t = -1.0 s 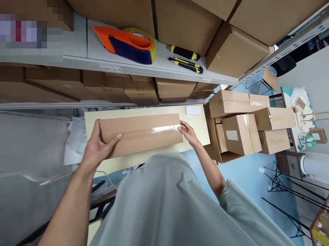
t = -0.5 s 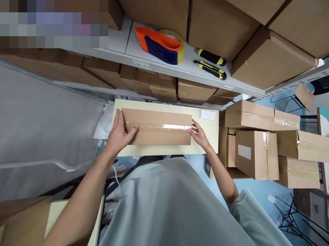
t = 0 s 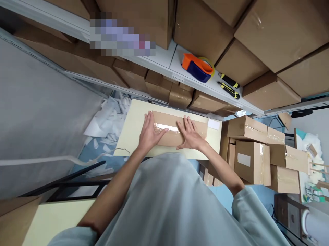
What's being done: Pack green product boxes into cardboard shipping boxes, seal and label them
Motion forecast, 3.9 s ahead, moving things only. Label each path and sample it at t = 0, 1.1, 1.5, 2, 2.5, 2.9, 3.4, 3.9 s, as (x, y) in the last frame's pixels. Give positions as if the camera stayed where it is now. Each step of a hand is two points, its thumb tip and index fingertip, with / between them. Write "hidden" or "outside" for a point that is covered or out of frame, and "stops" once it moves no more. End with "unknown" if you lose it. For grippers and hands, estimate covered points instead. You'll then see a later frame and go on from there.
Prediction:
long brown cardboard shipping box: (175, 130) (169, 130) (158, 130) stops
orange and blue tape dispenser: (198, 68) (198, 68) (198, 68) (193, 65) (192, 76) (175, 119) (161, 135) (156, 146)
left hand: (168, 129)/(151, 110) (155, 125)/(149, 109) (179, 96)/(174, 72) (191, 82)/(190, 59) (182, 102)/(182, 92) (167, 137)/(168, 134) (119, 145)/(118, 128) (111, 160)/(106, 158)
right hand: (177, 149)/(177, 120) (176, 150)/(173, 126) (184, 132)/(185, 103) (199, 72)/(200, 63) (191, 85)/(189, 80) (170, 132)/(171, 121) (156, 151)/(160, 138) (172, 153)/(167, 153)

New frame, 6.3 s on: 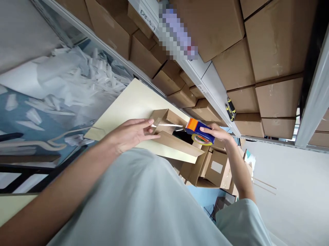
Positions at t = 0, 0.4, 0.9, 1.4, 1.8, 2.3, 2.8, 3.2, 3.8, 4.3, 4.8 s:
long brown cardboard shipping box: (175, 134) (175, 134) (175, 134) (175, 134) (173, 130) (178, 131) (181, 132) (183, 133) (178, 133) (178, 132) (192, 137)
orange and blue tape dispenser: (199, 132) (194, 132) (189, 136) (190, 138) (189, 139) (189, 140) (200, 141) (213, 148) (219, 150) (204, 147) (210, 145)
left hand: (158, 121)/(151, 125) (155, 116)/(149, 118) (155, 118)/(149, 120) (159, 115)/(153, 117) (161, 120)/(156, 118) (164, 123)/(161, 116) unknown
right hand: (198, 129)/(203, 138) (193, 133)/(196, 139) (187, 139)/(196, 141) (190, 139)/(193, 143) (189, 140)/(193, 144) (188, 141)/(193, 145) (194, 142)/(203, 146) (210, 149)/(216, 153) (217, 151)/(221, 153) (202, 147)/(205, 148) (209, 146)/(211, 147)

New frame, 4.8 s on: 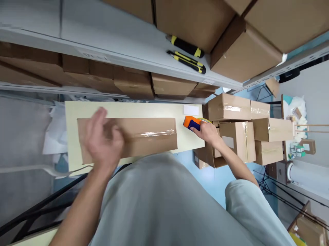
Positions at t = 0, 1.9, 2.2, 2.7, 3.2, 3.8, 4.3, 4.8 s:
orange and blue tape dispenser: (194, 124) (114, 31) stops
left hand: (120, 127)/(106, 109) (108, 138)/(90, 130) (109, 135)/(95, 130) (110, 135)/(98, 126) (107, 134)/(98, 125) (96, 134)/(90, 121) (124, 131)/(87, 115) (101, 137)/(75, 122)
right hand: (192, 128)/(199, 126) (173, 130)/(178, 120) (174, 128)/(177, 119) (172, 128)/(176, 119) (171, 128)/(175, 119) (174, 129)/(179, 120) (160, 130)/(181, 120) (162, 133)/(179, 123)

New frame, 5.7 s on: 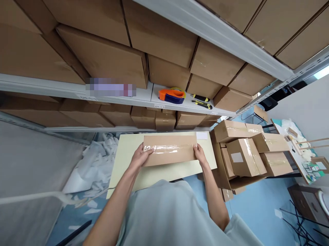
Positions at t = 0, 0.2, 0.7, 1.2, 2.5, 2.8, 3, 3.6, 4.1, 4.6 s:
long brown cardboard shipping box: (170, 149) (168, 145) (165, 151) (165, 151) (165, 150) (167, 145) (168, 142) (171, 150) (167, 153) (167, 153)
left hand: (152, 148)/(149, 141) (146, 149)/(142, 139) unknown
right hand: (194, 144)/(192, 143) (192, 148)/(191, 143) (188, 162)/(187, 164) (188, 159)/(184, 158) (197, 148)/(194, 146) (196, 140)/(188, 144) (197, 134)/(190, 137) (198, 154)/(194, 153) (198, 155)/(197, 154) (202, 135)/(204, 132)

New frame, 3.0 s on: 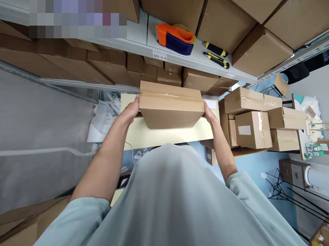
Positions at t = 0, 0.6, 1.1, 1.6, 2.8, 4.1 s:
long brown cardboard shipping box: (171, 105) (175, 114) (171, 116) stops
white label with yellow corner mark: (211, 105) (211, 105) (211, 105) (211, 105) (206, 100) (200, 100)
left hand: (134, 93)/(146, 105) (148, 116)/(147, 119) (152, 115)/(148, 109) (208, 107)/(208, 101) (202, 96)/(201, 99) (197, 100)/(193, 106)
right hand: (204, 100)/(196, 103) (203, 122)/(198, 121) (203, 122)/(202, 122) (209, 103)/(211, 100) (208, 101)/(206, 100) (203, 93)/(202, 96)

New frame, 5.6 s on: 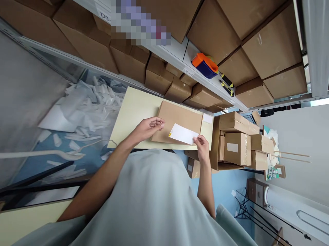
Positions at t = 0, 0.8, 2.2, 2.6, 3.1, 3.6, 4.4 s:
white label with yellow corner mark: (184, 135) (193, 127) (190, 119) (195, 127) (203, 121) (205, 122) (191, 128)
left hand: (167, 126)/(164, 124) (184, 126)/(178, 123) (192, 120)/(184, 124) (189, 119)/(186, 119) (201, 135)/(195, 135) (203, 137)/(197, 138) (194, 134)/(191, 135)
right hand: (194, 137)/(195, 139) (203, 131)/(202, 131) (202, 124)/(203, 119) (200, 122)/(197, 126) (210, 117)/(206, 122) (211, 119)/(206, 121) (194, 134)/(192, 135)

